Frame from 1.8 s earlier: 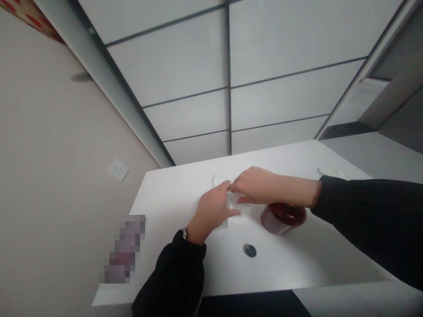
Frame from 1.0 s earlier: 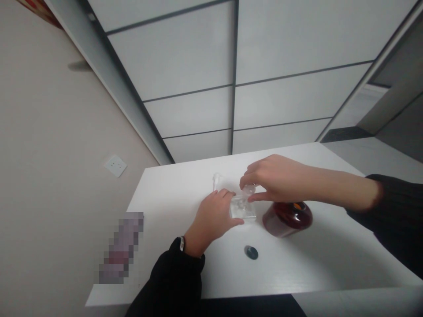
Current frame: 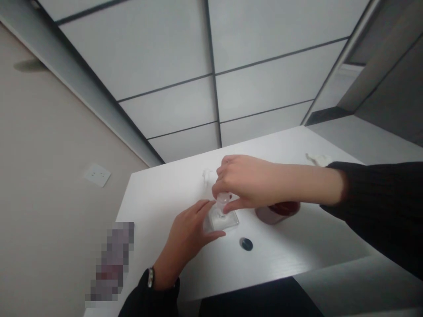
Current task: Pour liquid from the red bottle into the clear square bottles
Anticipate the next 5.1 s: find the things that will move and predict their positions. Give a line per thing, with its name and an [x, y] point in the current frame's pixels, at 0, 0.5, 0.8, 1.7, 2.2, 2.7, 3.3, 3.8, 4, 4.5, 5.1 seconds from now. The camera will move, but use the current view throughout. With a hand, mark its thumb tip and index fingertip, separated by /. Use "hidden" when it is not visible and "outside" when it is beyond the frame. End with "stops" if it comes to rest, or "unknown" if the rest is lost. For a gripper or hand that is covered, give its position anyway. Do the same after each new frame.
clear square bottle: [224, 218] [209, 228] [207, 231] [209, 231] [208, 227] [209, 230] [205, 226] [205, 227] [207, 224] [203, 228] [192, 238]
clear pump dispenser top: [223, 199] [205, 212] [203, 215] [204, 216] [213, 186] [221, 171] stops
crumpled white tissue: [320, 159] [320, 159] [320, 159] [320, 159] hidden hidden hidden [314, 156] [314, 161] [300, 239] [241, 234]
left hand: [219, 231]/[217, 208] [200, 235]/[201, 216] [199, 240]/[200, 219] [199, 242]/[200, 219] [202, 241]/[201, 213] [204, 249]/[198, 214] [201, 243]/[200, 212] [198, 240]/[196, 212] [203, 238]/[199, 213] [199, 239]/[195, 215] [189, 251]/[182, 223]
right hand: [225, 209]/[224, 197] [210, 216]/[209, 206] [206, 219]/[204, 209] [207, 220]/[205, 211] [212, 194]/[212, 187] [221, 171]/[223, 173] [243, 147]/[238, 145] [322, 168]/[311, 157] [318, 176]/[310, 163] [323, 286]/[307, 247] [274, 268]/[243, 239]

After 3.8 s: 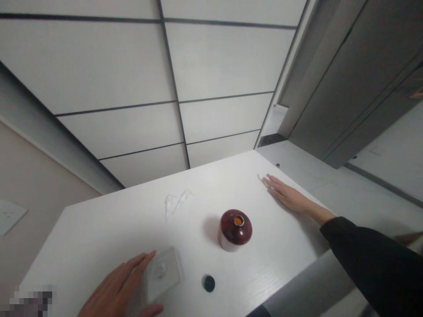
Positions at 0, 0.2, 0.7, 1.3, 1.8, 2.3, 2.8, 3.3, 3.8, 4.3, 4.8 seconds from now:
clear square bottle: [163, 273] [164, 269] [158, 276] [141, 296] [138, 300] [137, 299] [134, 309] [134, 302] [120, 268] stops
crumpled white tissue: [262, 180] [262, 185] [258, 265] [202, 274] [175, 231] [171, 264] [151, 248] [160, 266] outside [180, 232] outside
left hand: [152, 294]/[151, 256] [157, 291]/[154, 256] [152, 294]/[149, 260] outside/[130, 276] outside/[128, 281] outside/[127, 281] outside/[124, 290] outside/[123, 287] [113, 288]/[101, 256] [116, 289]/[101, 257] [109, 295]/[96, 260]
right hand: [269, 189]/[262, 179] [267, 197]/[261, 184] [279, 315]/[262, 275] [236, 308]/[202, 284] [183, 254]/[177, 234] [187, 295]/[170, 273] [164, 270]/[154, 250] [178, 300]/[162, 272] outside [163, 269]/[181, 229] outside

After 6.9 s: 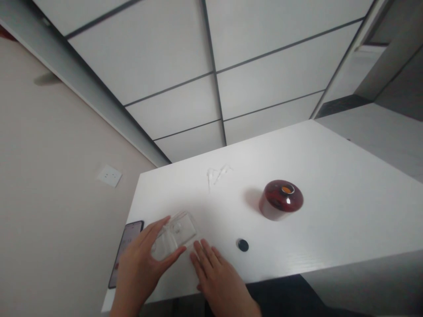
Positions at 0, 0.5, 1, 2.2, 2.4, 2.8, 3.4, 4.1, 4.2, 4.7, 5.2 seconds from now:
dark red bottle: [281, 200] [281, 200] [281, 200] [281, 200] [280, 198] [281, 196] [304, 219] [272, 228] [272, 228] [263, 237] [258, 233]
clear square bottle: [164, 243] [175, 247] [198, 219] [206, 209] [207, 206] [207, 206] [207, 207] [208, 206] [208, 206] [201, 216] [213, 221]
clear square bottle: [183, 230] [195, 235] [215, 212] [230, 200] stops
crumpled white tissue: [192, 249] [273, 249] hidden [342, 146] stops
left hand: [181, 244]/[169, 219] [192, 248]/[179, 221] [213, 224]/[203, 202] [212, 218]/[192, 188] [212, 218]/[194, 189] [209, 218]/[199, 194] [211, 219]/[200, 196] [210, 220]/[200, 198] [210, 220]/[200, 199] [206, 226]/[190, 207] [218, 229]/[200, 208]
right hand: [193, 278]/[189, 252] [296, 283]/[279, 255] unknown

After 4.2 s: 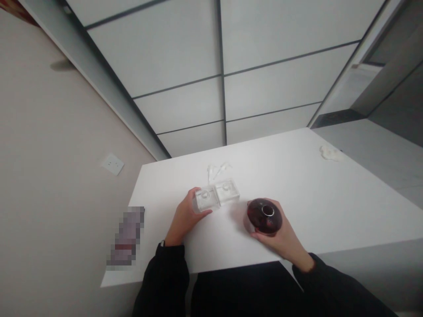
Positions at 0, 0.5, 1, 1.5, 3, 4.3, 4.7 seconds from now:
dark red bottle: [263, 217] [255, 224] [251, 221] stops
clear square bottle: [206, 198] [200, 204] [213, 206] [212, 209] [212, 225] [221, 213] [224, 213]
left hand: [208, 210]/[200, 190] [204, 214]/[191, 195] [216, 215]/[202, 194] [221, 216]/[201, 197] [223, 244]/[207, 207] [231, 227]/[215, 187] [232, 227]/[220, 186]
right hand: [249, 230]/[258, 201] [245, 245]/[249, 209] [245, 239]/[246, 205] [244, 240]/[244, 201] [244, 240]/[243, 205] [241, 240]/[251, 195] [240, 240]/[251, 194]

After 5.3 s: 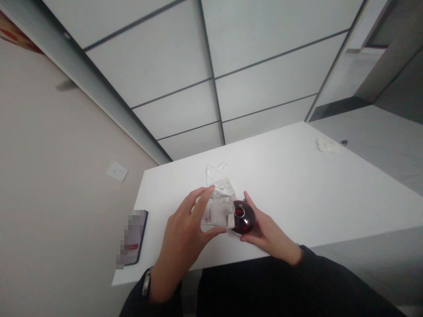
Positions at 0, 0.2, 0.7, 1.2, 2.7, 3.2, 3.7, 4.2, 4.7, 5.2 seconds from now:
left hand: [222, 224]/[214, 187] [222, 224]/[216, 187] [222, 225]/[217, 187] [217, 228]/[219, 188] [215, 226]/[222, 187] [214, 226]/[222, 187] [215, 223]/[222, 187] [213, 223]/[222, 186] stops

